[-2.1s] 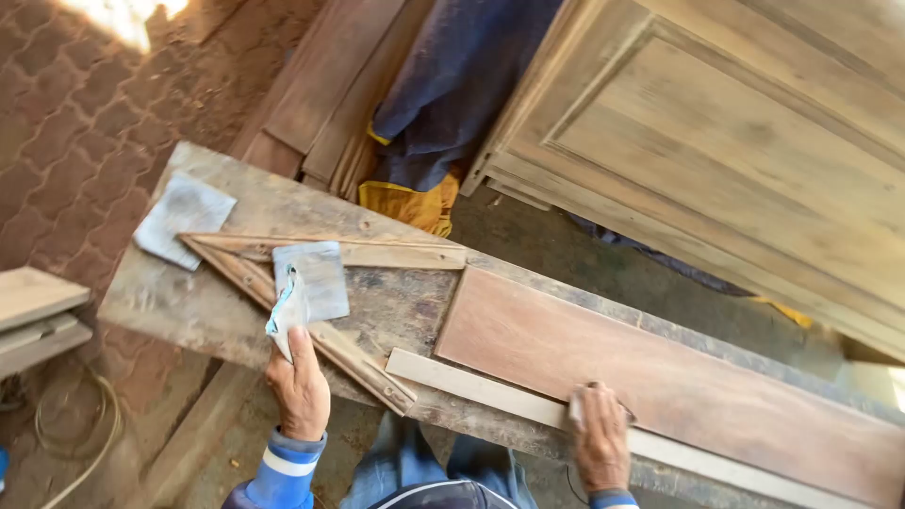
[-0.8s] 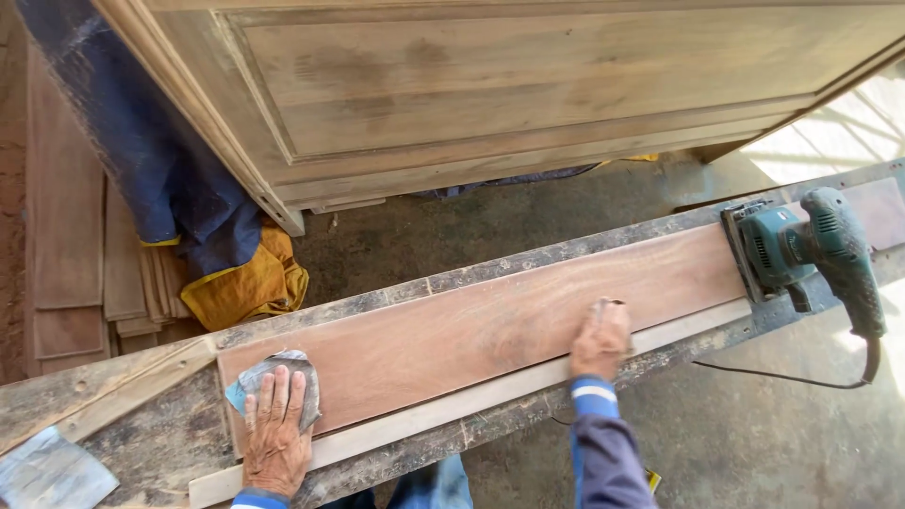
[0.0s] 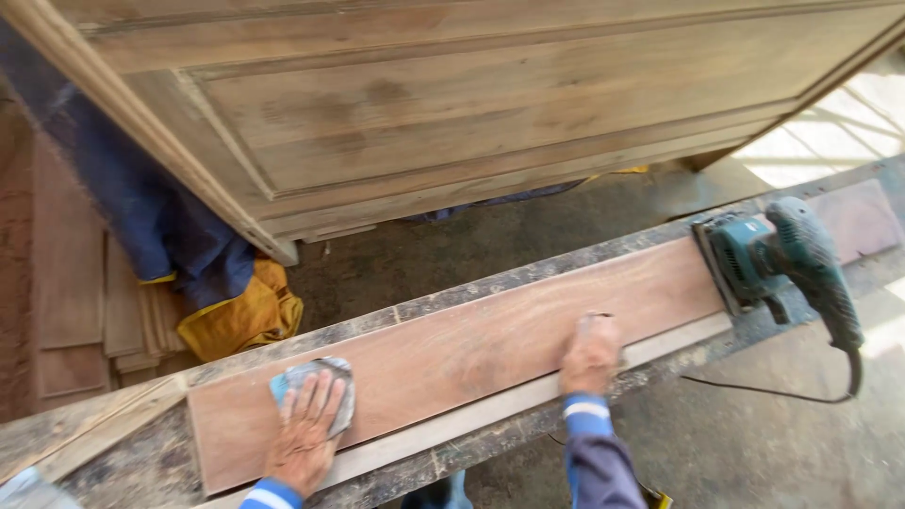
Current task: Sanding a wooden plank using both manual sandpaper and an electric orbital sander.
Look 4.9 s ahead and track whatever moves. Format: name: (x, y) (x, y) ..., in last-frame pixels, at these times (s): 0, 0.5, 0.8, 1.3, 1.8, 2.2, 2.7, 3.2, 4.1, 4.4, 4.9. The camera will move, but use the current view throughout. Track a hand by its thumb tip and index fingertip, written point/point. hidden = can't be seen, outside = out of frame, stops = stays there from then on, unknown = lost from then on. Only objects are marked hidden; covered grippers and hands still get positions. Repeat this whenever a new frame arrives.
teal electric orbital sander: (771, 262) (771, 262) (771, 262) (771, 262) (771, 262) (747, 259) (723, 279) (722, 289) (636, 332) (615, 344) (581, 367)
crumpled blue-grey sandpaper sheet: (314, 389) (296, 446) (92, 493) outside stops
small folded grey-brown sandpaper: (591, 322) (335, 410) (160, 489) outside stops
left hand: (341, 430)/(340, 382) (314, 457)/(317, 420) outside (284, 453)/(259, 401) (596, 352)/(604, 317) (499, 338)/(476, 296) (565, 277)/(537, 244) (740, 261)/(715, 241) (636, 296)/(612, 304) (612, 311)/(593, 318) (565, 334)/(557, 337)
right hand: (583, 325)/(585, 323) (336, 433)/(330, 413) outside/(215, 503) (397, 403)/(411, 370) (765, 301)/(813, 280) (764, 294)/(777, 293) (755, 307)/(755, 280) (725, 319)/(722, 290) (646, 358)/(654, 332) (628, 372)/(635, 342) (594, 395)/(603, 362)

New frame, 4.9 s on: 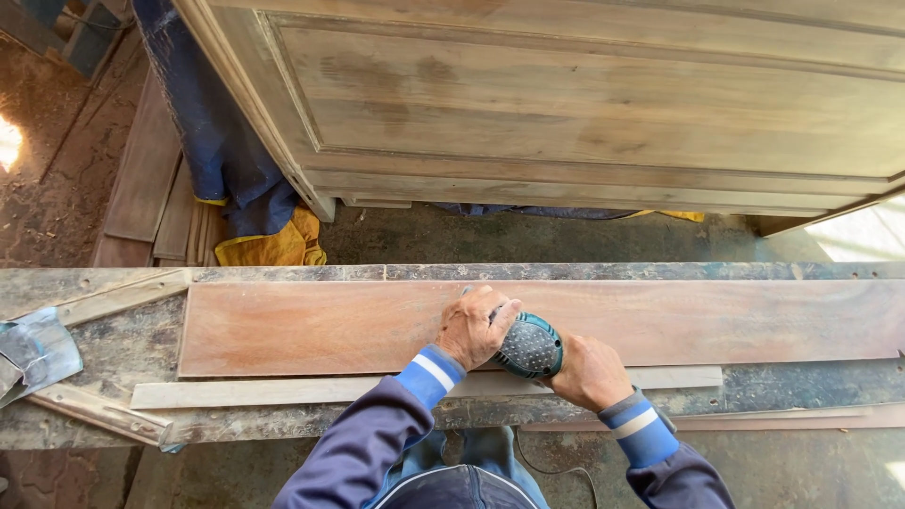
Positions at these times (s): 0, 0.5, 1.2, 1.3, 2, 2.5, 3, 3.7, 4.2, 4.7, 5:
teal electric orbital sander: (526, 345) (459, 360) (382, 370) (358, 372) (693, 350) (723, 342) (716, 358) (676, 360) (627, 359) (580, 355) (564, 356)
left hand: (515, 307)/(509, 310) (432, 317)/(433, 328) (331, 333)/(346, 329) (311, 331)/(325, 333) (687, 322)/(675, 325) (738, 302)/(699, 315) (726, 320)/(695, 339) (673, 326)/(651, 346) (616, 324)/(603, 347) (560, 321)/(552, 346) (537, 321)/(530, 343)
right hand: (533, 376)/(554, 351) (493, 386)/(493, 357) (416, 408)/(424, 376) (404, 400)/(406, 375) (728, 374)/(714, 338) (760, 359)/(743, 330) (757, 373)/(729, 341) (710, 380)/(685, 338) (666, 378)/(645, 338) (619, 371)/(601, 342) (596, 375)/(585, 347)

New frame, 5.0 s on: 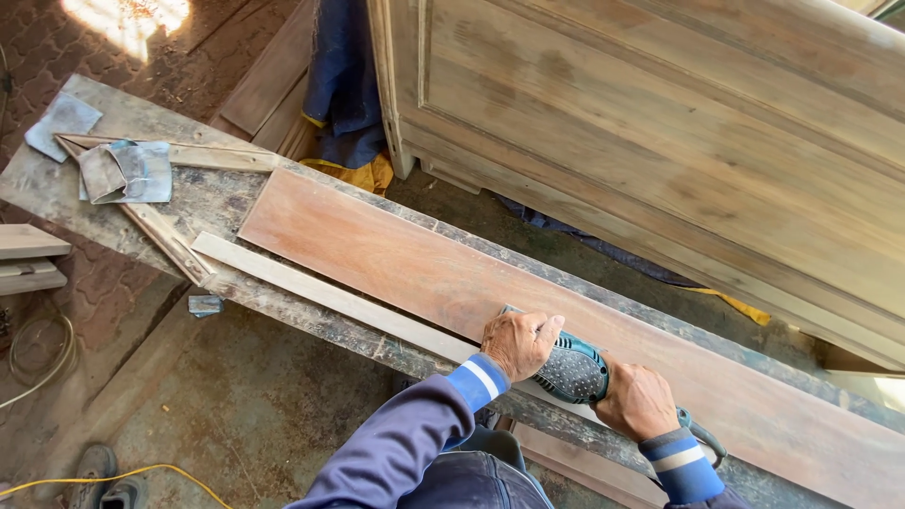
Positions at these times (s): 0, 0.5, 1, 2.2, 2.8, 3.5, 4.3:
teal electric orbital sander: (568, 368) (504, 344) (445, 321) (325, 269) (456, 307) (673, 369) (731, 355)
left hand: (559, 318)/(543, 338) (488, 291)/(477, 317) (418, 264)/(412, 293) (282, 209)/(294, 235) (444, 262)/(438, 271) (685, 391)/(673, 329) (736, 386)/(745, 324)
right hand: (594, 393)/(593, 365) (527, 370)/(531, 339) (471, 346)/(480, 324) (358, 292)/(374, 277) (468, 331)/(483, 298) (676, 401)/(690, 373) (740, 390)/(755, 362)

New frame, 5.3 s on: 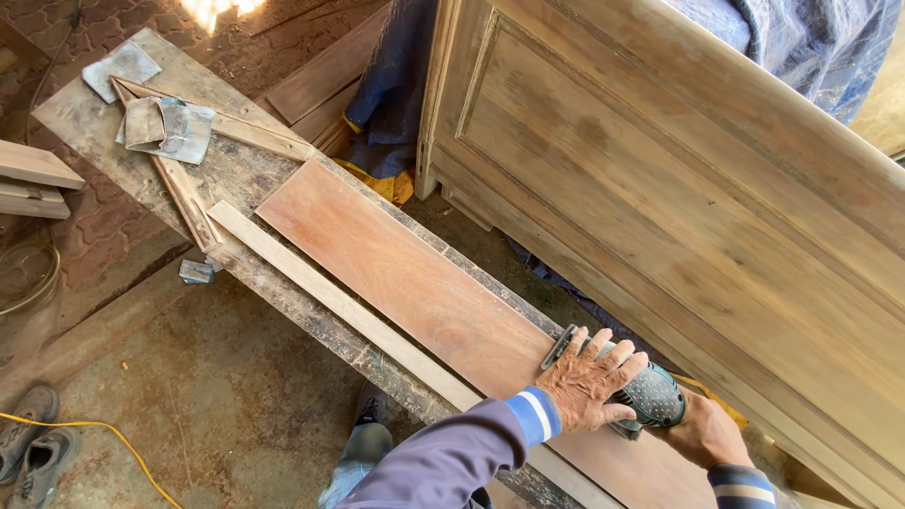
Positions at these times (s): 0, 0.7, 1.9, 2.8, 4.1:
teal electric orbital sander: (639, 390) (579, 346) (630, 375) (624, 408) (626, 472)
left hand: (631, 418)/(642, 356) (569, 367)/(577, 305) (626, 401)/(635, 335) (648, 384)/(620, 372) (632, 448)/(610, 441)
right hand: (641, 423)/(658, 395) (587, 377)/(602, 355) (636, 410)/(650, 389) (630, 439)/(644, 412) outside/(651, 482)

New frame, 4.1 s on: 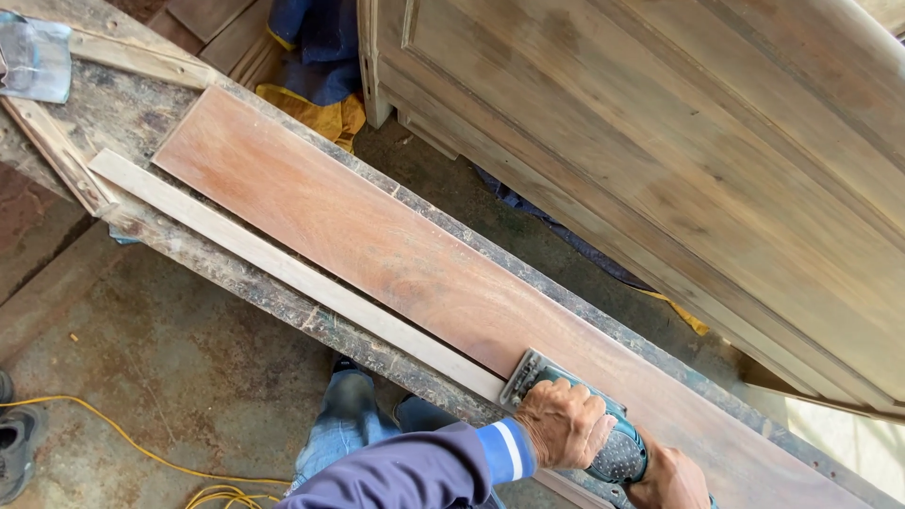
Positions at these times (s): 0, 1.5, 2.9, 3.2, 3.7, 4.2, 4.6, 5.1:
teal electric orbital sander: (602, 440) (654, 451) (569, 345) (636, 381) (658, 397) (574, 335) (477, 280) (347, 197)
left hand: (609, 424)/(586, 417) (670, 456)/(644, 431) (562, 318)/(545, 317) (635, 358)/(612, 362) (668, 385)/(643, 375) (567, 316)/(546, 313) (467, 238)/(453, 239) (325, 139)/(320, 151)
right hand: (630, 472)/(626, 440) (687, 497)/(678, 437) (585, 376)/(585, 330) (652, 410)/(653, 370) (667, 404)/(670, 373) (584, 347)/(586, 307) (495, 306)/(511, 280) (370, 225)/(391, 201)

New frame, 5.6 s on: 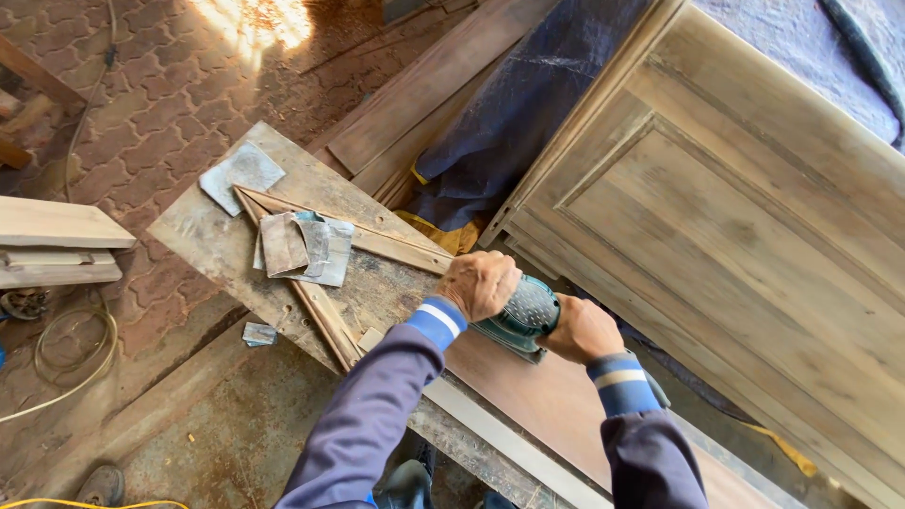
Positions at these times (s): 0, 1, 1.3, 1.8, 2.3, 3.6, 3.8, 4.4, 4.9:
teal electric orbital sander: (520, 312) (619, 392) (715, 466) (751, 508) (642, 431) (455, 351) (451, 355) (526, 401) (642, 499)
left hand: (519, 272)/(505, 280) (624, 348)/(604, 354) (724, 428)/(699, 435) (769, 478)/(744, 473) (646, 389)/(630, 390) (447, 290)/(442, 303) (441, 295)/(434, 313) (518, 346)/(506, 362) (648, 456)/(632, 464)
right hand: (540, 340)/(548, 315) (632, 423)/(638, 392) (720, 495)/(726, 466) outside/(760, 499) (650, 460)/(661, 427) (471, 378)/(486, 354) (469, 381)/(487, 359) (540, 430)/(550, 387) outside/(645, 473)

